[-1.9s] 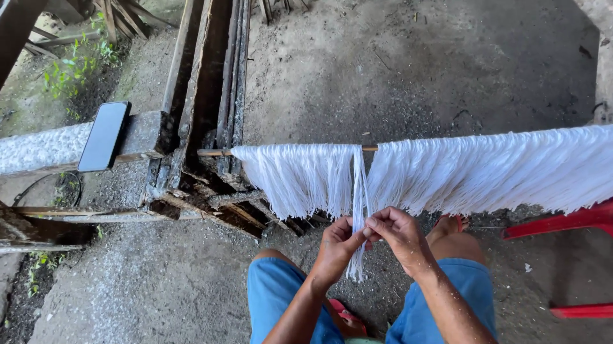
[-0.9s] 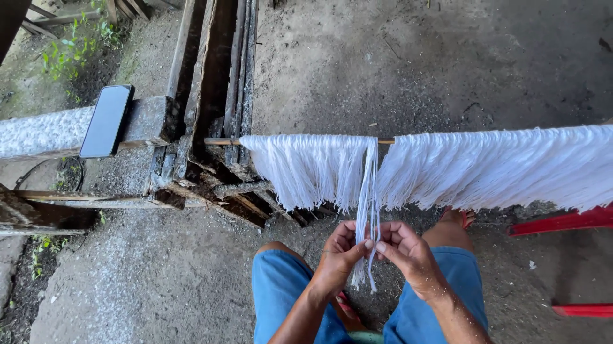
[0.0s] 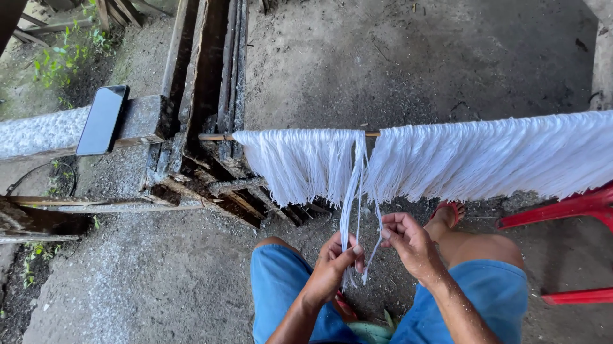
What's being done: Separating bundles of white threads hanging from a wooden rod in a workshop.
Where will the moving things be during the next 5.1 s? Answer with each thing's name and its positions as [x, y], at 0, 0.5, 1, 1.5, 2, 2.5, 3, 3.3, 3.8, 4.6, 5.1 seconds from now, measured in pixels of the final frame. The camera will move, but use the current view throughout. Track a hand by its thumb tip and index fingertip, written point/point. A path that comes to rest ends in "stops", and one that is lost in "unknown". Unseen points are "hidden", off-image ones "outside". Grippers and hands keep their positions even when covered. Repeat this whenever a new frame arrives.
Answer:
thin bundle of white threads: [352, 205] [351, 203] [352, 200] [349, 198] [354, 196] [354, 193] [362, 194] [368, 190] [375, 191] [367, 192] [375, 195]
left hand: [361, 247]/[357, 249] [363, 231]/[362, 235] [358, 243]/[362, 256] [348, 221]/[356, 223] [355, 228]/[355, 229] [354, 232]/[349, 238] [340, 222]/[343, 224] [344, 230]/[340, 230] [341, 231]/[339, 237] [345, 227]/[351, 241] [323, 225]/[328, 226]
right hand: [384, 230]/[382, 221] [385, 238]/[387, 229] [371, 223]/[365, 224] [365, 216]/[361, 214] [357, 218]/[355, 224] [366, 209]/[357, 210] [370, 216]/[367, 215] [377, 208]/[368, 211] [381, 212]/[378, 214] [359, 220]/[358, 217] [375, 215]/[369, 215]

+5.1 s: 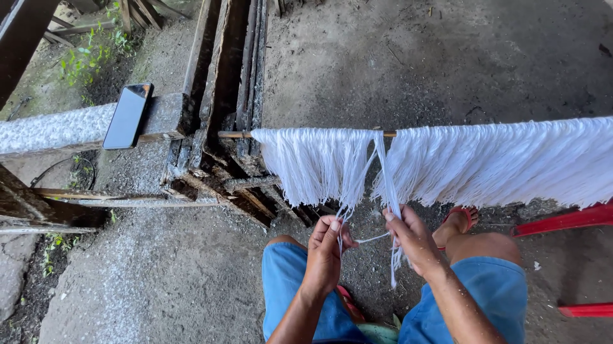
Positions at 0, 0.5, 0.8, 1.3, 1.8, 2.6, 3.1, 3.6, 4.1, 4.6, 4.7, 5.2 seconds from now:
thin bundle of white threads: [390, 196] [391, 196] [384, 199] [372, 200] hidden hidden hidden hidden hidden hidden hidden hidden
thick bundle of white threads: hidden hidden hidden hidden hidden hidden hidden [377, 163] [372, 159] [369, 191] [369, 193] [370, 203]
short fringe of white threads: [314, 164] [314, 164] [314, 164] [314, 164] [317, 158] [329, 160] [307, 165] stops
left hand: [337, 223]/[341, 225] [338, 224]/[342, 228] [369, 256]/[372, 260] [395, 170]/[388, 154] [390, 156]/[387, 147] [378, 149]/[384, 125] [323, 142]/[322, 128] [384, 150]/[385, 155] [383, 155]/[390, 158] [375, 231]/[381, 241] [375, 237]/[381, 246] [382, 256]/[386, 275]
right hand: [389, 216]/[383, 216] [384, 220]/[380, 220] [382, 226]/[367, 218] [360, 255]/[361, 266] [380, 275]/[378, 262] [425, 217]/[416, 204] [446, 145]/[467, 140] [448, 144]/[468, 139] [447, 143]/[467, 134] [453, 147]/[469, 124] [447, 143]/[461, 131] [391, 206]/[379, 203]

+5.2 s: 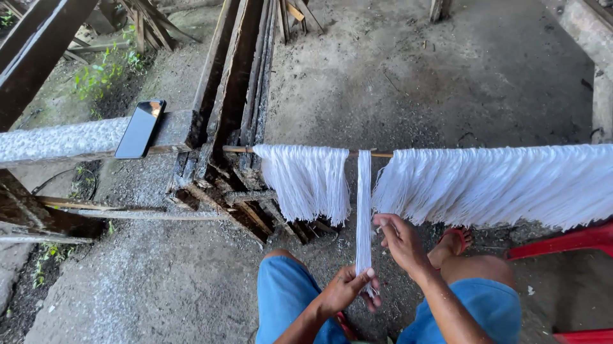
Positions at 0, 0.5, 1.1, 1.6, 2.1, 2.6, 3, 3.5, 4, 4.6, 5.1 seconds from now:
thick bundle of white threads: [364, 218] [369, 219] [365, 213] [356, 212] [363, 210] [356, 211] [353, 213] [359, 212] [362, 211] [366, 196] [366, 195]
left hand: [375, 270]/[379, 289] [372, 219]/[370, 225] [367, 227]/[367, 224] [356, 234]/[354, 239] [358, 232]/[363, 233] [350, 236]/[357, 234] [351, 237]/[346, 243] [360, 241]/[356, 241] [351, 235]/[346, 233] [350, 226]/[356, 230] [351, 224]/[357, 231]
right hand: [384, 222]/[373, 219] [370, 233]/[373, 233] [381, 226]/[377, 221] [398, 219]/[387, 220] [374, 225]/[372, 230] [382, 221]/[372, 218] [368, 214]/[368, 205] [361, 221]/[356, 224] [375, 230]/[380, 235] [376, 220]/[366, 223] [379, 222]/[369, 225]

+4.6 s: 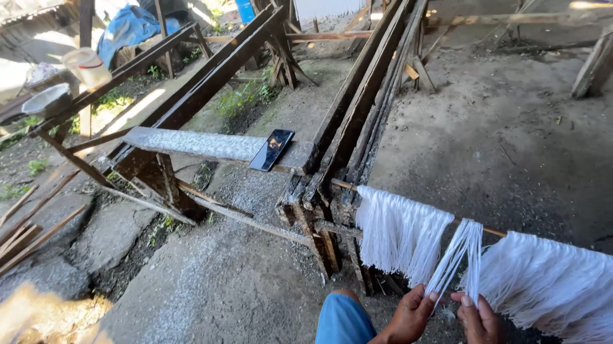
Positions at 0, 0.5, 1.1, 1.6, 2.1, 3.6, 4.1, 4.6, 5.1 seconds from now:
thick bundle of white threads: [460, 268] [461, 267] [461, 268] [461, 267] [461, 268] [467, 289] [461, 285] [466, 285] [466, 287]
left hand: [434, 293]/[440, 301] [435, 292]/[440, 302] [436, 293]/[441, 304] [435, 292]/[441, 303] [435, 292]/[441, 303] [459, 323]/[451, 325] [455, 315]/[449, 318] [444, 317]/[438, 324] [456, 327]/[446, 330]
right hand: [467, 299]/[453, 297] [470, 301]/[456, 301] [471, 303]/[456, 302] [470, 301]/[455, 302] [470, 302]/[456, 302] [460, 314]/[466, 321] [452, 305]/[453, 304] [457, 308]/[457, 305] [448, 306]/[448, 309]

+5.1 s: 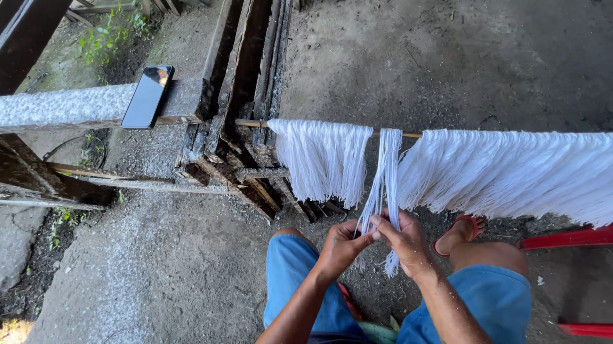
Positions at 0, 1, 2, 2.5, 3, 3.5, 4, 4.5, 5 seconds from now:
thick bundle of white threads: [386, 196] [389, 195] [395, 191] [393, 181] [388, 181] [376, 181] [372, 181] [374, 181] [375, 197]
left hand: [381, 234]/[374, 238] [363, 227]/[360, 222] [362, 224]/[366, 229] [359, 221]/[367, 225] [372, 200]/[373, 203] [381, 167]/[390, 177] [378, 170]/[388, 180] [376, 171]/[387, 181] [380, 188]/[385, 192]
right hand: [373, 217]/[374, 219] [384, 215]/[375, 210] [385, 214]/[386, 219] [384, 213]/[380, 215] [381, 220]/[378, 228] unknown

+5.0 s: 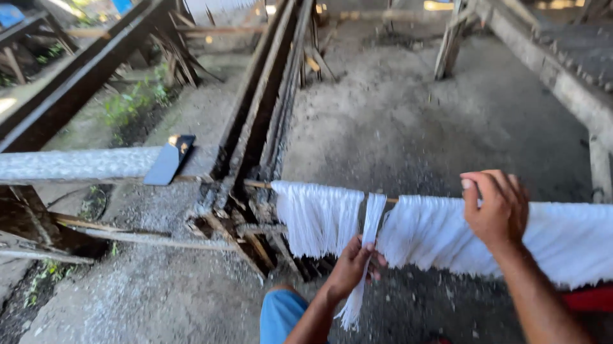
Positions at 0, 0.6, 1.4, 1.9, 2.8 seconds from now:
thick bundle of white threads: [366, 250] [370, 246] [368, 248] [367, 241] [348, 229]
left hand: [371, 242]/[375, 246] [357, 257]/[356, 254] [349, 271]/[347, 271] [344, 261]/[346, 266] [326, 264]/[329, 266]
right hand: [465, 187]/[462, 180] [392, 253]/[388, 256] [388, 260]/[386, 262] [378, 256]/[374, 258] [342, 213]/[331, 218]

